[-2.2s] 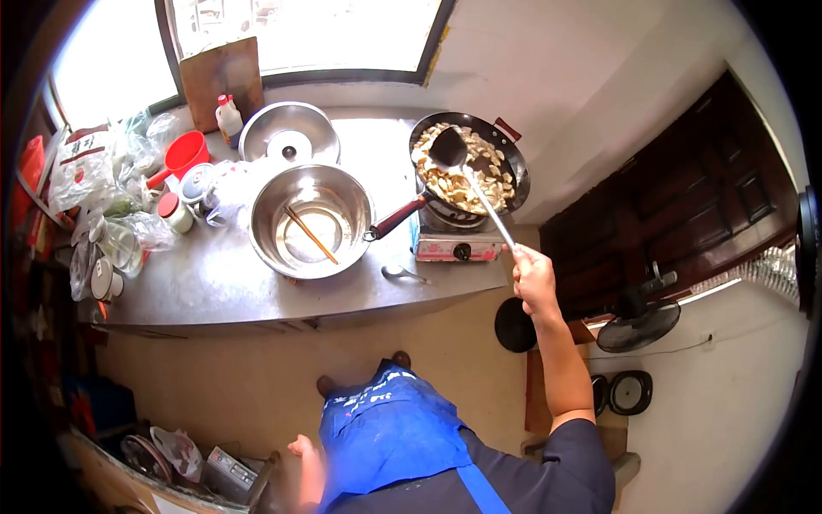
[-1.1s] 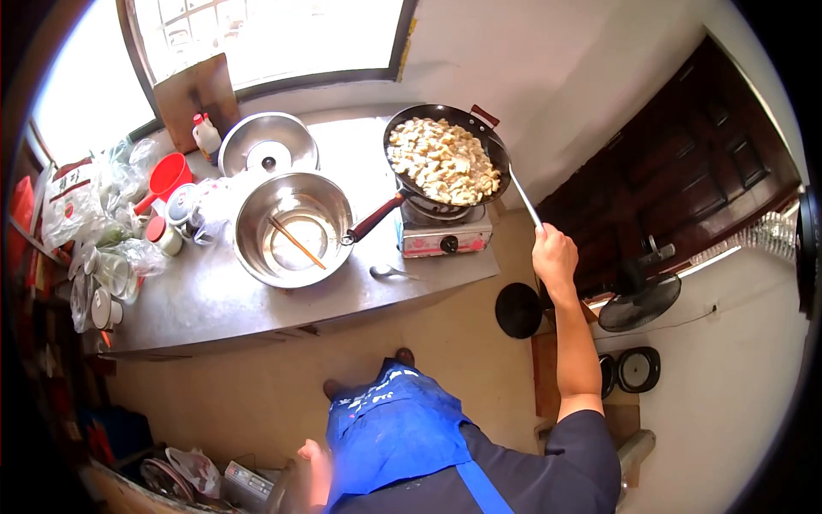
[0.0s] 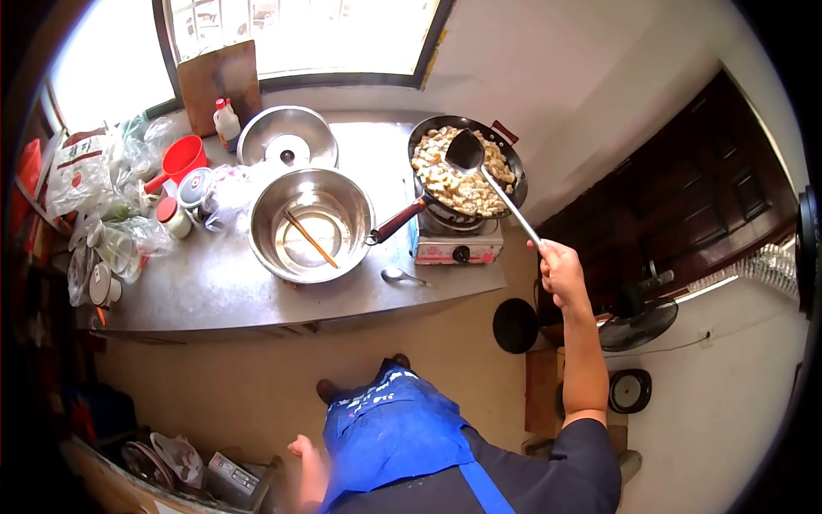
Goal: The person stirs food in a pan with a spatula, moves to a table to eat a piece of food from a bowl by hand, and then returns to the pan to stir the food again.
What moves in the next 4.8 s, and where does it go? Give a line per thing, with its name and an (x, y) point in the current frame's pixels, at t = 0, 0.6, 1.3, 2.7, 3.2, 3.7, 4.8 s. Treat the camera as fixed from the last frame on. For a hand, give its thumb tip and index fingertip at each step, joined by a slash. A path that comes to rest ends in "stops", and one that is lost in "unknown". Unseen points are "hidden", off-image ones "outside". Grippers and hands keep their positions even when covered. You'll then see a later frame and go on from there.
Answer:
long metal spatula: (496, 188) (495, 208) (517, 173) (494, 198) (533, 198) (499, 192) (511, 213)
right hand: (543, 244)/(531, 247) (532, 252)/(530, 250) (545, 203)/(537, 209) (525, 244)/(524, 242) (549, 227)/(548, 230) (529, 229)/(519, 234) (534, 246)/(523, 250)

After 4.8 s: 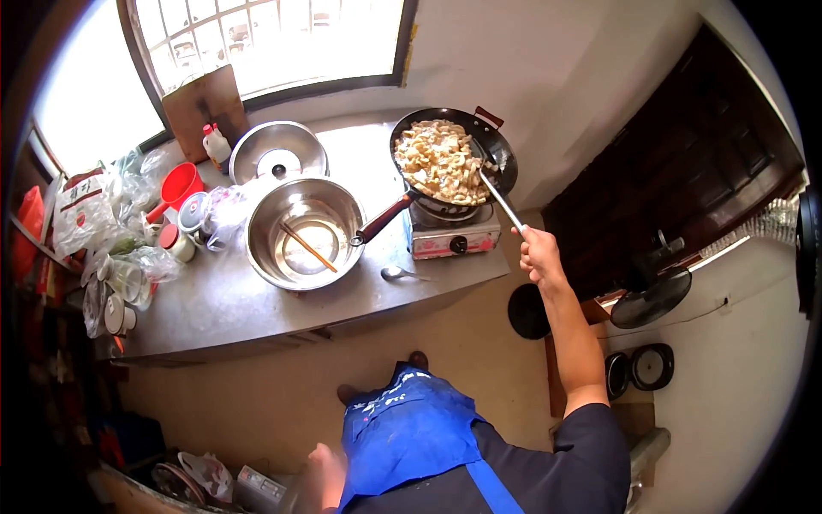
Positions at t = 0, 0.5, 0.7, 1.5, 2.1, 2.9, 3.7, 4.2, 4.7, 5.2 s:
long metal spatula: (497, 197) (456, 183) (459, 188) (510, 159) (480, 171) (468, 206) (528, 178) (507, 195) (480, 185) (467, 205)
left hand: (307, 444)/(307, 443) (322, 452)/(319, 457) (323, 453)/(320, 457) (322, 447)/(319, 452) (345, 459)/(335, 461) (313, 445)/(307, 451) (315, 444)/(310, 450) stops
right hand: (525, 227)/(514, 233) (496, 227)/(487, 232) (499, 234)/(497, 234) (537, 187)/(539, 193) (515, 204)/(506, 209) (517, 250)/(516, 249) (550, 214)/(551, 214) (540, 222)/(530, 231) (522, 229)/(511, 234) (511, 247)/(509, 248)

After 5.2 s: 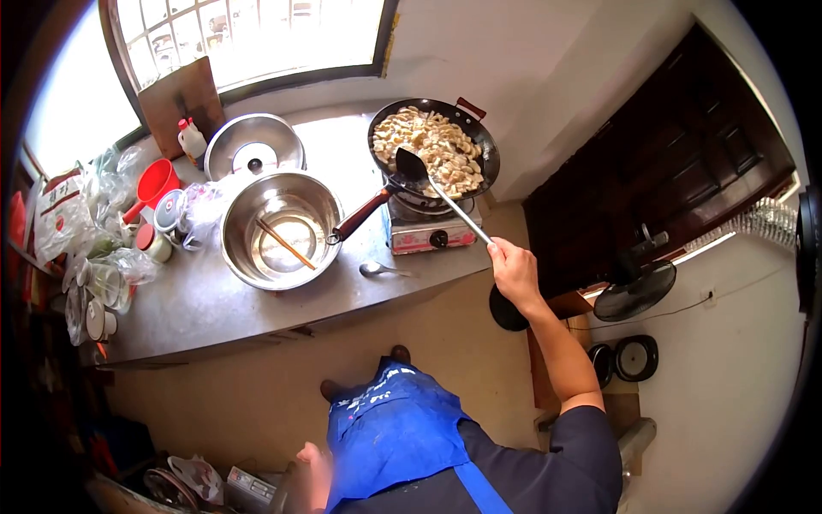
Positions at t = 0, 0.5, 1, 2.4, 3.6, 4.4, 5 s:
long metal spatula: (448, 200) (484, 153) (454, 143) (469, 152) (467, 156) (474, 182) (440, 178)
left hand: (306, 444)/(300, 450) (305, 444)/(300, 450) (319, 449)/(313, 456) (330, 455)/(324, 460) (305, 436)/(300, 441) (296, 428)/(290, 433) (293, 422)/(286, 426)
right hand: (494, 244)/(492, 245) (517, 200)/(518, 191) (503, 169)/(499, 157) (516, 193)/(516, 184) (511, 196)/(506, 202) (502, 213)/(493, 221) (487, 226)/(482, 233)

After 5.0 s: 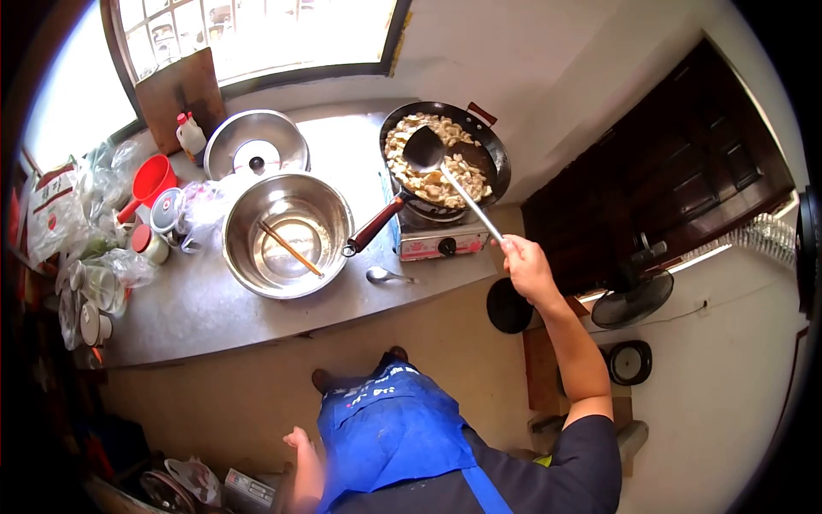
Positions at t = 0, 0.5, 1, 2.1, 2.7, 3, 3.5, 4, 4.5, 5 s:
long metal spatula: (460, 190) (466, 202) (520, 186) (468, 174) (471, 201) (514, 192) (513, 203) (489, 194) (512, 156) (481, 157)
left hand: (295, 427)/(287, 431) (296, 427)/(288, 431) (295, 428)/(288, 429) (298, 433)/(292, 435) (299, 427)/(291, 430) (299, 429)/(291, 433) (299, 421)/(291, 422) (297, 422)/(289, 426) (296, 428)/(289, 432) (304, 441)/(299, 451)
right hand: (505, 241)/(499, 248) (500, 250)/(506, 243) (539, 226)/(543, 223) (505, 227)/(502, 227) (504, 251)/(508, 246) (535, 235)/(538, 230) (544, 227)/(546, 241) (524, 234)/(522, 242) (539, 191)/(541, 194) (511, 188)/(505, 194)

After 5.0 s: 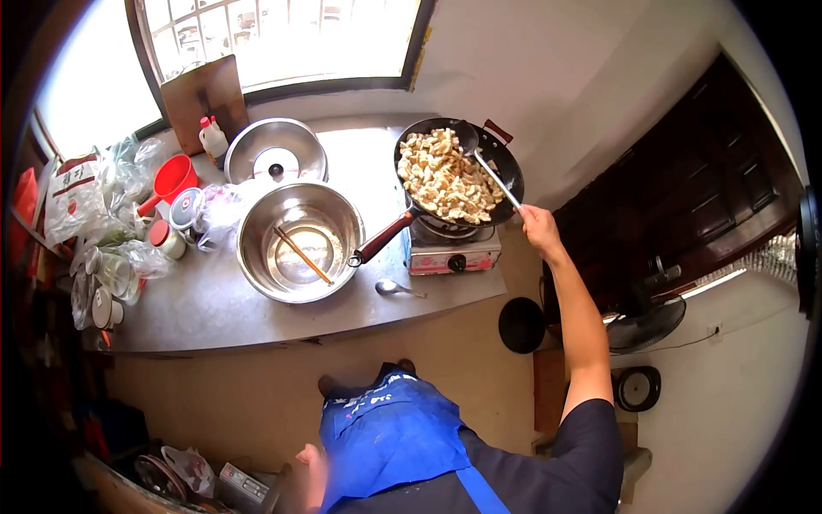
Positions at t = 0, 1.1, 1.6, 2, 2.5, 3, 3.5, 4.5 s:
long metal spatula: (493, 175) (505, 204) (521, 203) (493, 191) (456, 187) (507, 169) (489, 158) (521, 230)
left hand: (302, 443)/(296, 452) (295, 432)/(288, 437) (296, 428)/(289, 431) (296, 435)/(288, 439) (295, 428)/(287, 431) (301, 436)/(294, 438) (309, 441)/(303, 444) (302, 422)/(295, 426)
right hand: (522, 207)/(516, 213) (530, 254)/(534, 247) (538, 233)/(538, 238) (521, 232)/(513, 239) (490, 222)/(489, 228) (538, 211)/(539, 204) (533, 174)/(530, 170) (575, 256)/(573, 244)

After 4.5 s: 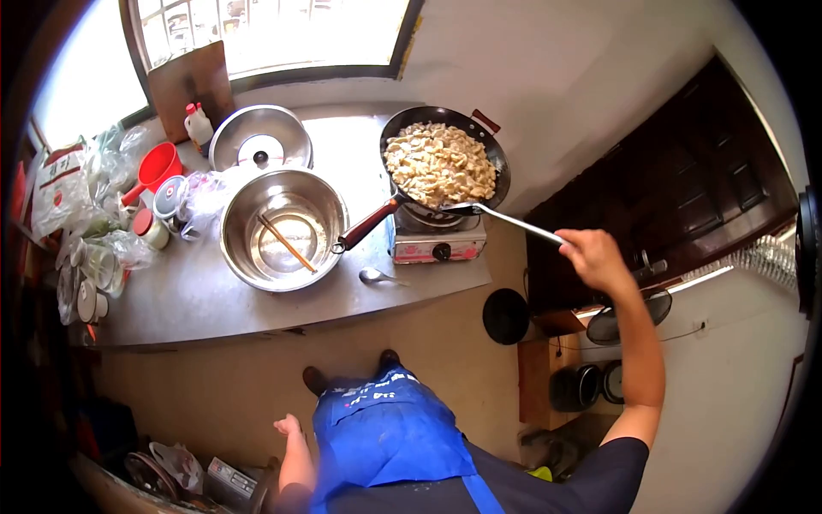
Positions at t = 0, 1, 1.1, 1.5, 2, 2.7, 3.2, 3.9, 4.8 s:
long metal spatula: (507, 218) (484, 159) (482, 157) (490, 177) (503, 184) (480, 172) (474, 168) (483, 188) (482, 195)
left hand: (287, 414)/(280, 419) (287, 423)/(278, 427) (287, 424)/(279, 428) (286, 423)/(279, 422) (286, 415)/(277, 419) (295, 434)/(289, 437) (287, 430)/(280, 434) (281, 417)/(273, 420) (285, 424)/(278, 427)
right hand: (563, 245)/(560, 234) (513, 207)/(516, 193) (511, 200)/(514, 186) (523, 211)/(523, 205) (543, 235)/(533, 232) (508, 194)/(499, 199) (515, 217)/(505, 215) (513, 242)/(514, 236) (507, 238)/(497, 235)

